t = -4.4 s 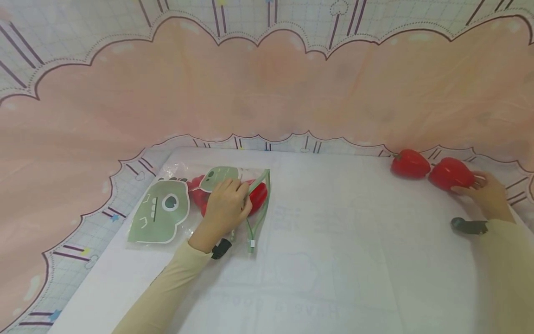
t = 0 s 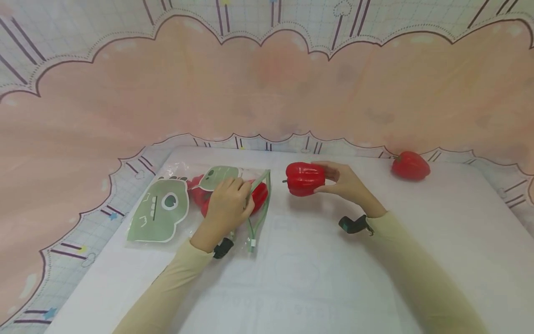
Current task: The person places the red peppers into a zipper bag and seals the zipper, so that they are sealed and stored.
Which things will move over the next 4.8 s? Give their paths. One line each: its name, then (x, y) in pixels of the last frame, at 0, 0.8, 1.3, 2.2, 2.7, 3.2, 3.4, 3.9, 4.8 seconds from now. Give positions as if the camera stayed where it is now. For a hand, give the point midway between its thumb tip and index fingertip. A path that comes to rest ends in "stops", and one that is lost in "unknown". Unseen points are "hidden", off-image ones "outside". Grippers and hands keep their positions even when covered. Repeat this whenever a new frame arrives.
red bell pepper: (305, 179) (278, 193) (269, 197) (259, 196) (254, 198) stops
right hand: (307, 176) (278, 191) (270, 193) (261, 191) (255, 190) (252, 193) (254, 193) (261, 188) (308, 164)

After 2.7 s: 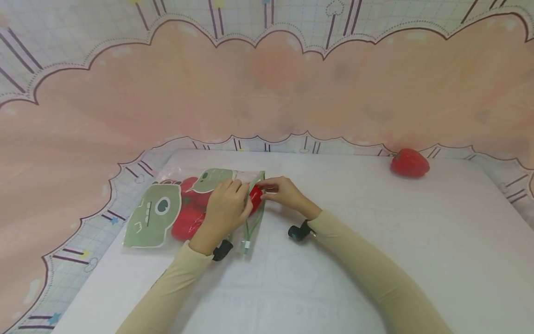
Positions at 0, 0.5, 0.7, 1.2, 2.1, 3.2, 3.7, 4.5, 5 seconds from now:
right hand: (253, 191) (251, 194) (253, 194) (260, 189) (305, 164) (395, 149) (412, 152) (418, 162) (414, 165)

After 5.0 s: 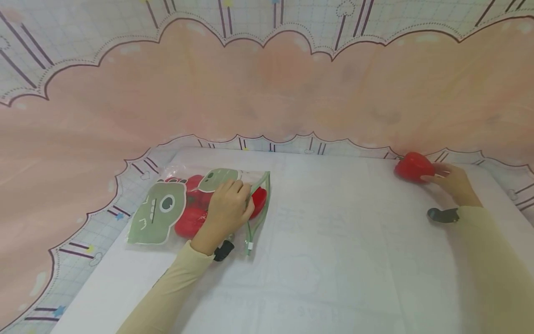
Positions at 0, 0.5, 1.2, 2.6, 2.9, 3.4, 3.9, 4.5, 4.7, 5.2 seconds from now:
red bell pepper: (415, 168) (412, 168) (408, 167) (341, 172) (323, 181) (297, 197) (283, 201) (277, 199) (273, 201) (268, 203)

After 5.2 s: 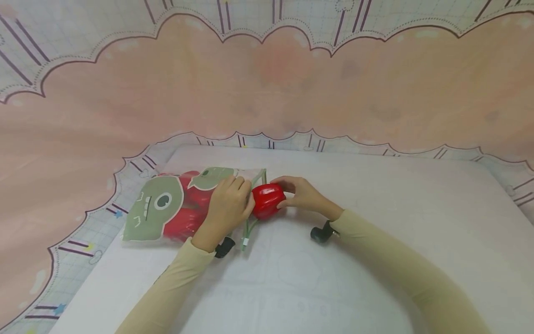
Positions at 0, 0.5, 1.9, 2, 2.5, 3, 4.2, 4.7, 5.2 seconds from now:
red bell pepper: (267, 200) (267, 196) (261, 200) (261, 198) (265, 189) (261, 192) (250, 189) stops
left hand: (245, 193) (243, 193) (244, 193) (244, 193) (244, 192) (244, 193) (243, 198) (249, 210) (250, 219)
right hand: (267, 194) (269, 190) (259, 193) (260, 191) (264, 184) (261, 184) (258, 184) (265, 176) (259, 176)

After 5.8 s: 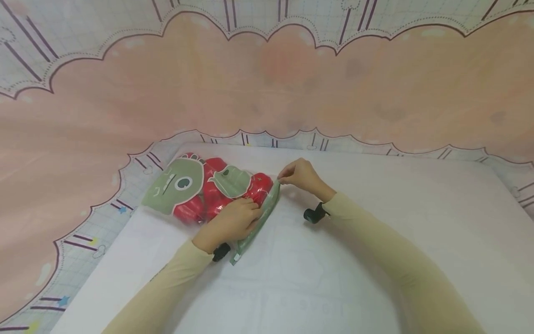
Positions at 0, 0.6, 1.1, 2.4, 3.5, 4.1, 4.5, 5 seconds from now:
clear zipper bag with green dinosaur print: (212, 197) (215, 195) (214, 193) (215, 190) (219, 188) (219, 190) (220, 189) (223, 190)
red bell pepper: (259, 187) (262, 188) (262, 189) (263, 189) (266, 180) (266, 180) (267, 180) (271, 179)
left hand: (253, 221) (253, 222) (246, 228) (248, 238) (248, 219) (248, 223) (248, 223) (248, 229)
right hand: (273, 181) (277, 184) (278, 181) (259, 188) (256, 217) (249, 222) (250, 222) (265, 206)

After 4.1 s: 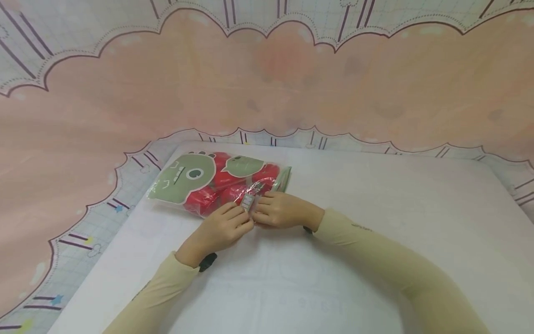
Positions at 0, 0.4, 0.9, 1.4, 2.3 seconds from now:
left hand: (247, 222) (248, 222) (247, 228) (253, 231) (257, 239)
right hand: (249, 220) (250, 221) (264, 204) (279, 187) (289, 161)

